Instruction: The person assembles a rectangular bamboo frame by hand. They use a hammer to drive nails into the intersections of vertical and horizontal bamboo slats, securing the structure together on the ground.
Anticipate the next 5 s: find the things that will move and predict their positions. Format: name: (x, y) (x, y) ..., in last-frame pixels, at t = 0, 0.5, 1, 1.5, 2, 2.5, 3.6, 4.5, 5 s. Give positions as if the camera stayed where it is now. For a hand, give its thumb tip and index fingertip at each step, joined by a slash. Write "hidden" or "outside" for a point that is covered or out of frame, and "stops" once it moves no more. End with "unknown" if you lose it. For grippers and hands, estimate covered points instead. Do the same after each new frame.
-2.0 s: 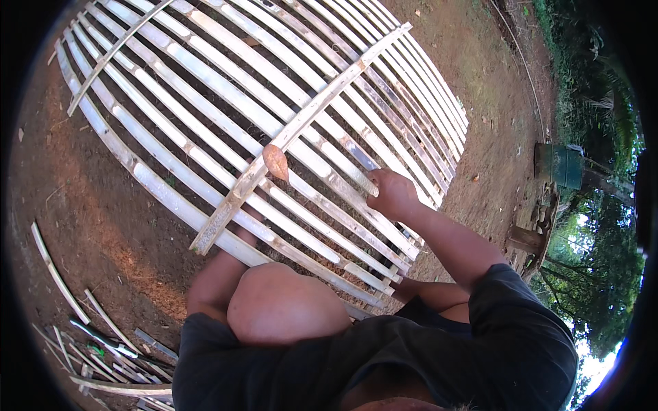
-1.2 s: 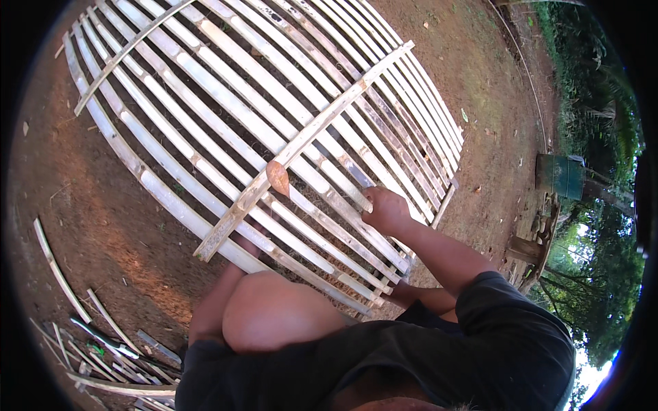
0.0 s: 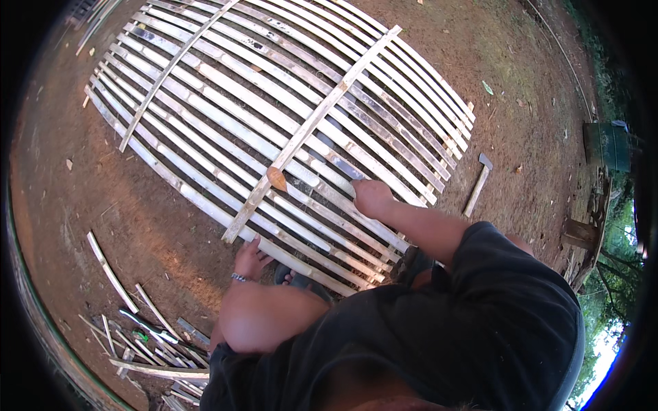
bamboo slat frame: (247, 108) (261, 77) (246, 80) (256, 91) (256, 98) (267, 87) stops
hatchet-style hammer with wooden handle: (478, 185) (478, 185) (478, 185) (478, 185) (478, 185) (478, 185) (478, 185) (355, 172) (349, 171)
left hand: (256, 234)/(261, 234) (259, 247)/(255, 253) (337, 214)/(310, 200) (407, 206)/(399, 198) (355, 178)/(348, 180) (347, 203)/(329, 207) (348, 209)/(322, 215) (345, 202)/(330, 216) (343, 198)/(332, 210)
right hand: (359, 199)/(357, 188) (414, 152)/(406, 132) (416, 68)/(421, 60) (435, 84)/(441, 81) (438, 93)/(443, 82) (449, 109)/(454, 93) (503, 175)/(505, 171) (391, 190)/(377, 169) (385, 192)/(370, 171)

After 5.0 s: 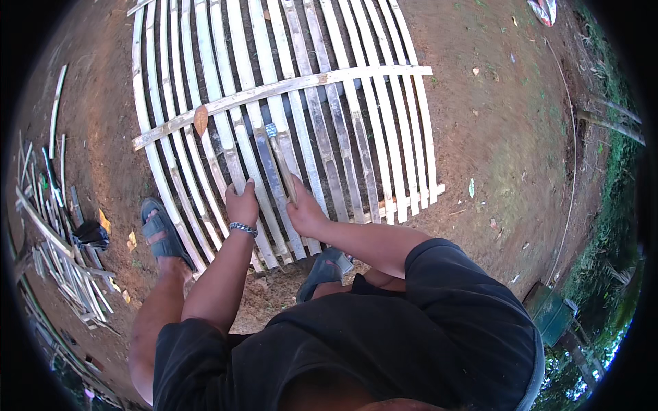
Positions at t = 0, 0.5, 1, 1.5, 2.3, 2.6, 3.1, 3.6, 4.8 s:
hatchet-style hammer with wooden handle: (281, 160) (404, 96) (424, 71) (423, 69) (423, 65) (423, 68) (424, 72) (425, 69) (405, 86)
left hand: (251, 178)/(238, 183) (249, 181)/(237, 182) (242, 182)/(229, 183) (241, 184)/(231, 185) (239, 178)/(237, 181) (241, 178)/(236, 181) (238, 179)/(236, 182) (244, 177)/(233, 180) (263, 199)/(228, 186)
right hand: (290, 201)/(293, 172) (397, 135)/(400, 117) (415, 96)/(421, 85) (416, 98)/(421, 90) (412, 92)/(418, 89) (414, 95)/(419, 94) (412, 100)/(418, 98) (414, 100)/(420, 98) (392, 114)/(398, 115)

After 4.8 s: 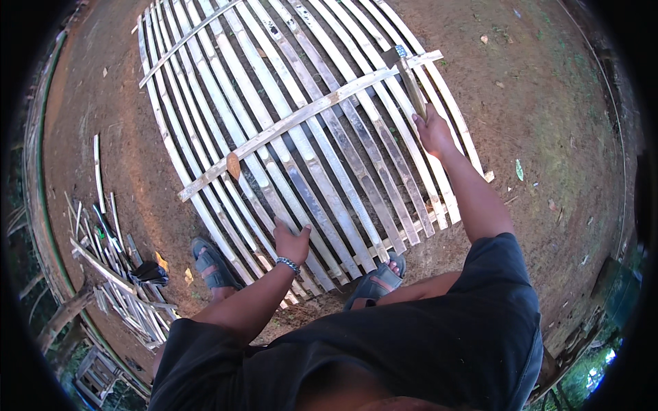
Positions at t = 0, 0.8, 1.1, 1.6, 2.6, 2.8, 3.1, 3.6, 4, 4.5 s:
hatchet-style hammer with wooden handle: (409, 82) (408, 89) (377, 104) (385, 87) (381, 93) (379, 81) (369, 103) (384, 71) (373, 79) (413, 62)
left hand: (309, 225)/(274, 218) (323, 196)/(291, 171) (342, 137)/(328, 98) (340, 151)/(328, 105) (337, 149)/(330, 103) (335, 150)/(328, 105) stops
right hand: (415, 115)/(423, 114) (411, 125)/(417, 124) (387, 142)/(393, 126) (382, 120)/(388, 98) (374, 127)/(382, 122) (382, 116)/(386, 118) (377, 132)/(383, 132) (383, 109)/(389, 113) (377, 118)/(387, 113) (405, 94)/(408, 97)

